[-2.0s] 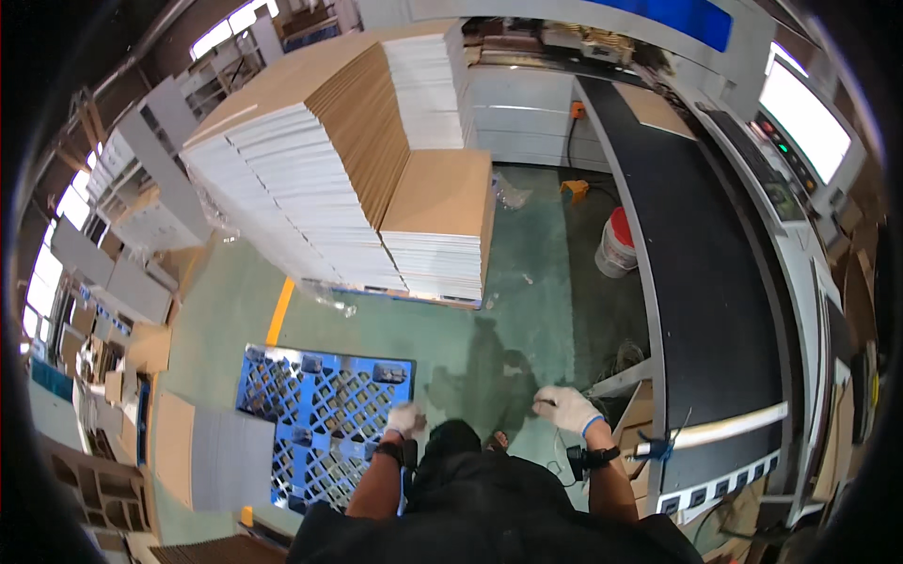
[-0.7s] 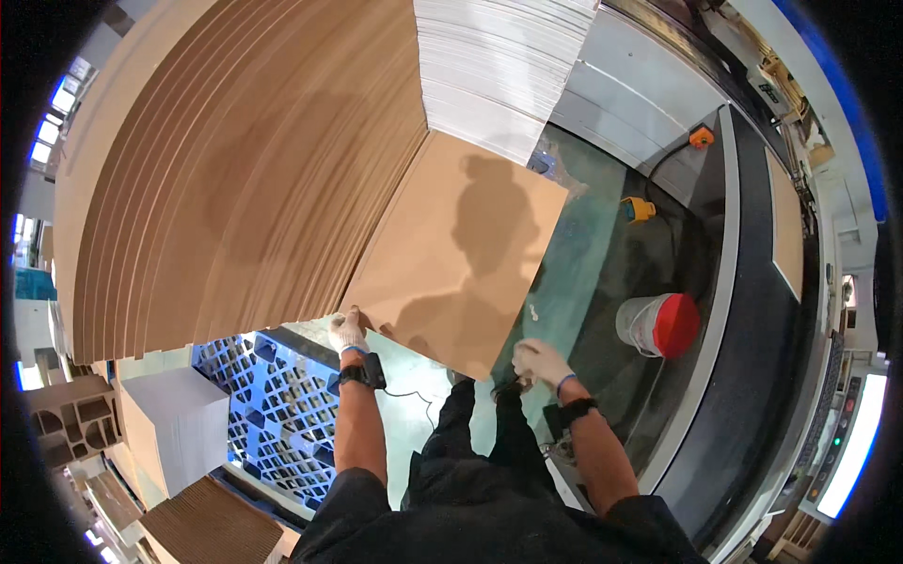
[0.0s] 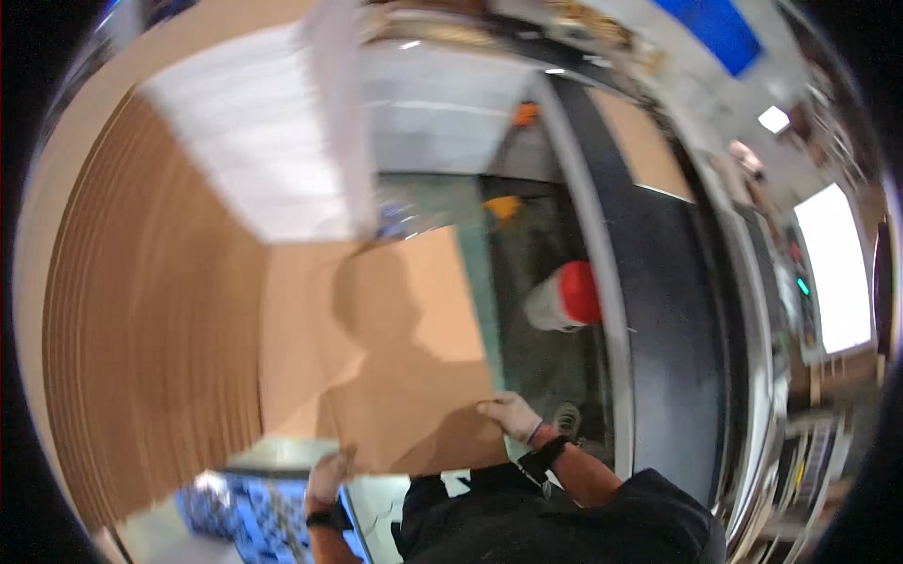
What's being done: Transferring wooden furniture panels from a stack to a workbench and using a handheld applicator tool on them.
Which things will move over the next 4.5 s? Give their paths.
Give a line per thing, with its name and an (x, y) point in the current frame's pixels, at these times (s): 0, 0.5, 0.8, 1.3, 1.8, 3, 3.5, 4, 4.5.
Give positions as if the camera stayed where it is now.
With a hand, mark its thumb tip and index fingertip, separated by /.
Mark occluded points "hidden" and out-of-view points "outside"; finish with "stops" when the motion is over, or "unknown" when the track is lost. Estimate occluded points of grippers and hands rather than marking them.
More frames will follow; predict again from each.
grooved wooden panel: (409, 360) (627, 286) (660, 201) (646, 107) (613, 56) (636, 83) (647, 82) (631, 82) (629, 94)
wooden panel with drilled holes: (642, 144) (642, 144) (642, 144) (650, 146) (644, 155) (685, 280) (688, 278) (686, 247) (669, 223)
left hand: (348, 455)/(352, 448) (410, 371)/(419, 367) (441, 255)/(454, 248) (494, 144)/(491, 142) (512, 84)/(510, 92) (570, 122)/(586, 112) (601, 125)/(612, 116) (597, 116)/(609, 109) (603, 116)/(612, 110)
right hand: (483, 406)/(478, 400) (639, 375)/(625, 360) (669, 255)/(651, 252) (632, 165)/(643, 162) (623, 159)/(637, 151) (643, 273)/(665, 279) (644, 286)/(664, 291) (649, 270)/(668, 268) (634, 226)/(658, 227)

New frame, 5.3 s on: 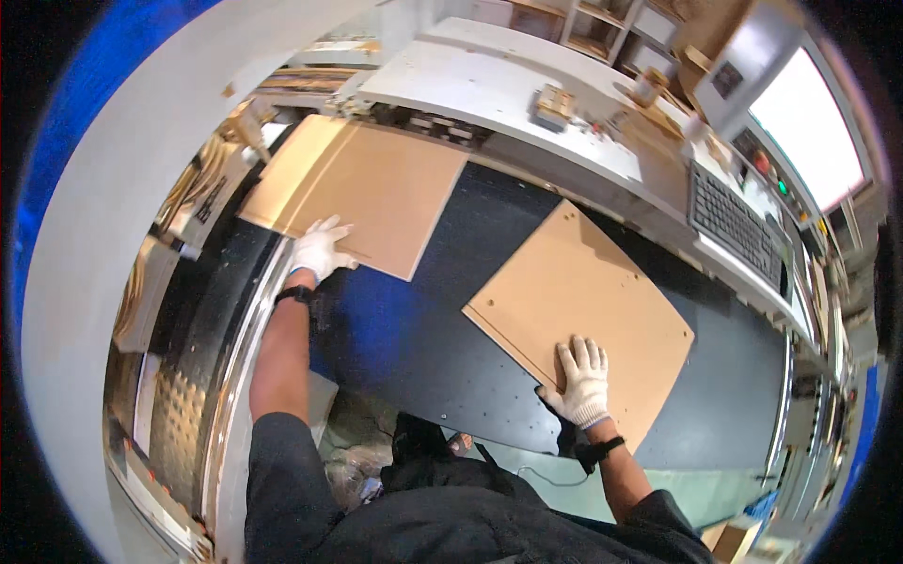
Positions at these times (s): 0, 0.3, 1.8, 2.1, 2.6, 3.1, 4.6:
grooved wooden panel: (360, 190) (375, 184) (550, 205) stops
wooden panel with drilled holes: (581, 317) (589, 330) (722, 393) (738, 384) (749, 375) (762, 380) (760, 378)
blue air blow gun: (763, 505) (763, 505) (763, 505) (763, 505) (763, 505) (758, 457) (785, 352)
left hand: (351, 267)/(348, 225) (348, 259)/(348, 221) (681, 391)/(685, 360) (713, 396)/(718, 367) (734, 384)/(736, 361) (730, 426)/(736, 399) (725, 430)/(728, 415)
right hand: (544, 392)/(566, 346) (546, 402)/(568, 357) (746, 460)/(745, 448) (755, 437)/(754, 430) (749, 472)/(745, 471) (752, 462)/(751, 455) (776, 356)/(778, 351)

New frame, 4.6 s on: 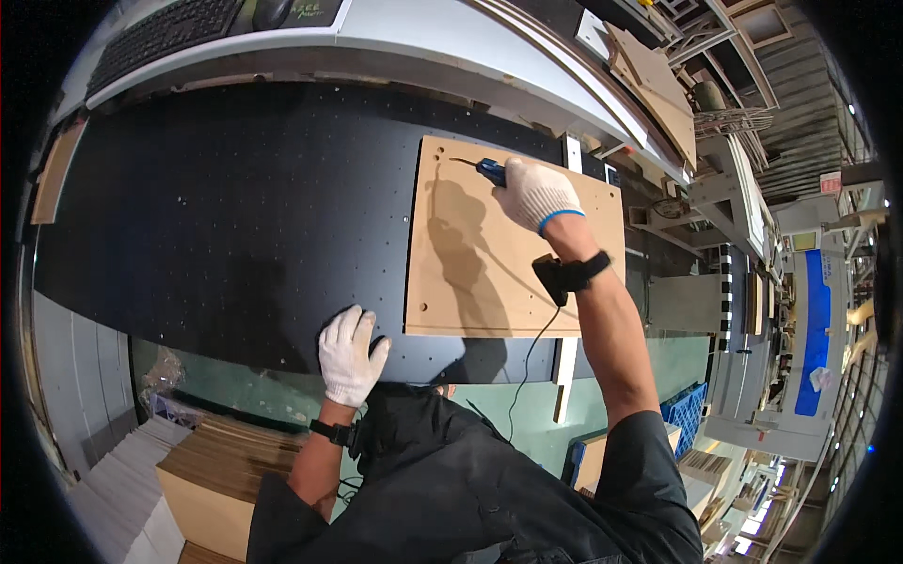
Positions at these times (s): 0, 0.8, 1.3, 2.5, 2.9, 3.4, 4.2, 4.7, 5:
blue air blow gun: (490, 171) (590, 199) (642, 211) (529, 371) (512, 339) hidden hidden hidden hidden
left hand: (384, 344)/(369, 316) (377, 343)/(366, 320) (374, 343)/(365, 320) (415, 314)/(410, 277) (457, 361)/(448, 340) (532, 376)/(528, 369) (638, 364)/(634, 361) (678, 361)/(677, 360) (682, 360)/(679, 357)
right hand: (500, 188)/(515, 181) (602, 212)/(611, 212) (638, 223)/(648, 224) (554, 405)/(568, 381) (549, 466)/(548, 457) (612, 443)/(608, 438) (610, 455)/(606, 456) (669, 445)/(667, 444) (682, 434)/(681, 433)

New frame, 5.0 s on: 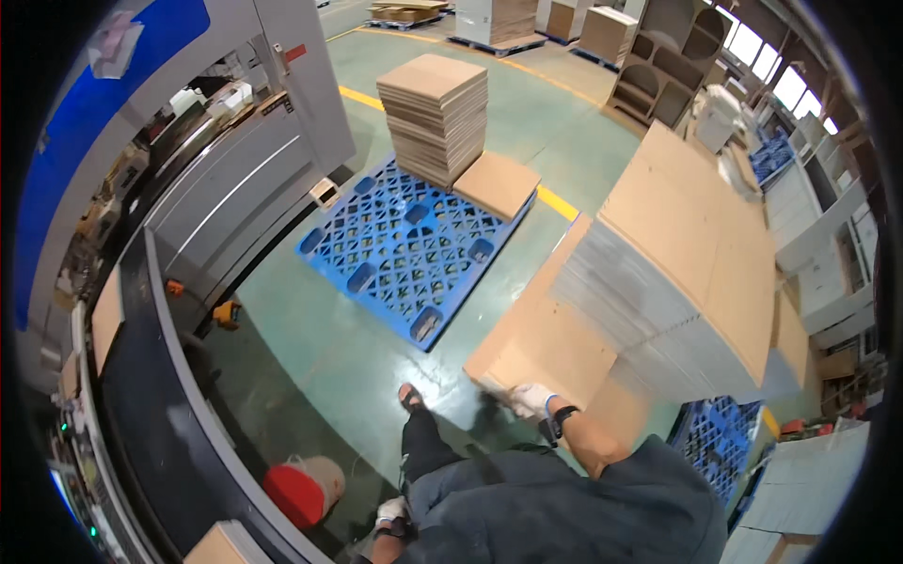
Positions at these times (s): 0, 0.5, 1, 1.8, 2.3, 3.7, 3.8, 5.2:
grooved wooden panel: (497, 183) (497, 183) (497, 183) (497, 183) (497, 180) (420, 111) (413, 108) (197, 233)
left hand: (405, 502)/(404, 503) (329, 342)/(332, 345) (399, 226)/(400, 231) (456, 183)/(452, 187) (459, 195)/(448, 188) (346, 170)/(361, 174) (338, 172)/(352, 174) (233, 292)/(248, 284)
right hand: (512, 397)/(511, 401) (475, 315)/(473, 320) (511, 238)/(507, 240) (525, 210)/(523, 214) (515, 218)/(521, 226) (477, 137)/(478, 137) (471, 134)/(471, 132) (265, 190)/(264, 181)

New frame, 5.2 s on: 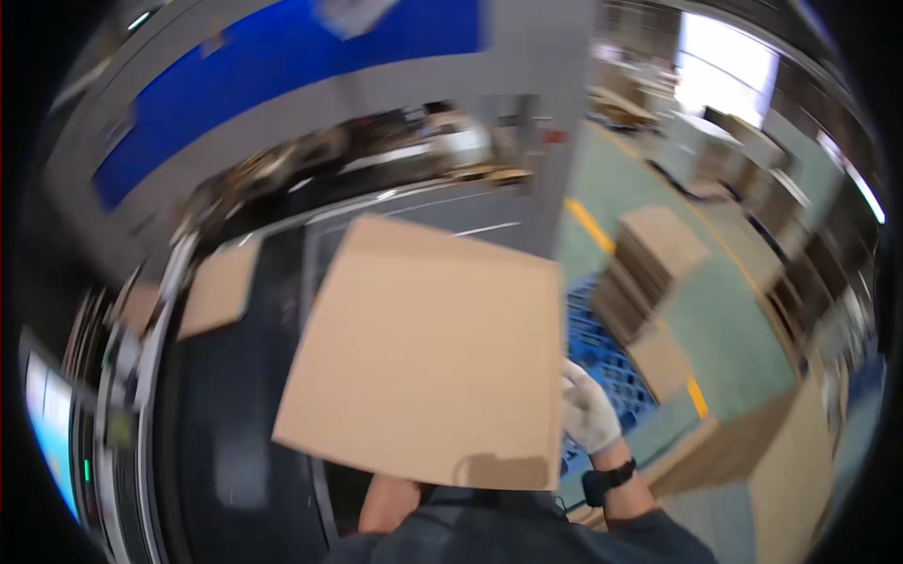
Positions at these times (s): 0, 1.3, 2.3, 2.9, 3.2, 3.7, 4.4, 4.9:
grooved wooden panel: (430, 355) (345, 233) (285, 220) (264, 221) (249, 223) (236, 228) stops
wooden panel with drilled holes: (219, 289) (228, 289) (221, 339) (243, 389) (253, 413) stops
left hand: (420, 409)/(438, 404) (269, 274)/(253, 268) (271, 305)/(257, 302) (300, 358)/(266, 364) (313, 392)/(275, 400) (309, 388)/(275, 401) (299, 399)/(264, 398) (305, 395)/(270, 400)
right hand: (562, 388)/(554, 362) (396, 222)/(397, 225) (328, 222)/(327, 224) (299, 252)/(291, 246) (273, 251)/(267, 247) (258, 240)/(253, 240) (256, 264)/(250, 252) (259, 263)/(250, 253)

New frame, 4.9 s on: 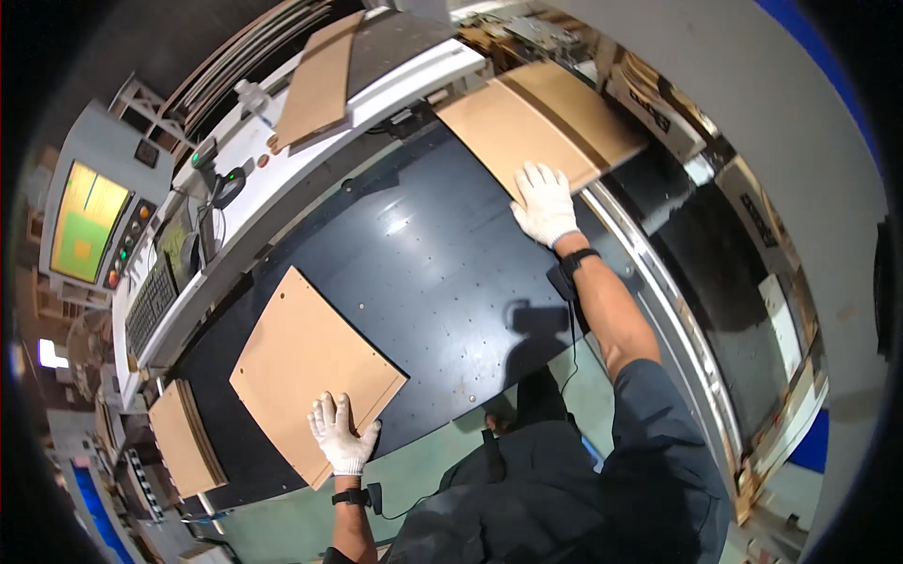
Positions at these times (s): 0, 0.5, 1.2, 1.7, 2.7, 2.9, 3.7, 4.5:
grooved wooden panel: (536, 130) (515, 131) (476, 140) (476, 140) (476, 140) (476, 140) (476, 140) hidden
wooden panel with drilled holes: (313, 374) (311, 375) (311, 383) (300, 428) (196, 439) (194, 440) (186, 444) (186, 444)
blue air blow gun: (209, 517) (209, 517) (209, 517) (209, 517) (209, 517) (209, 517) (211, 514) (179, 485)
left hand: (375, 426)/(341, 396) (382, 426)/(350, 402) (329, 466)/(327, 476) (297, 488)/(299, 480) (203, 477)/(219, 485) (200, 476)/(215, 483) (200, 510)/(204, 507) (232, 525)/(234, 522)
right hand: (517, 204)/(522, 173) (517, 202)/(522, 171) (345, 302)/(340, 274) (344, 347)/(354, 352) (210, 402)/(216, 393) (202, 413)/(214, 403) (194, 450)/(198, 443) (177, 489)/(174, 479)

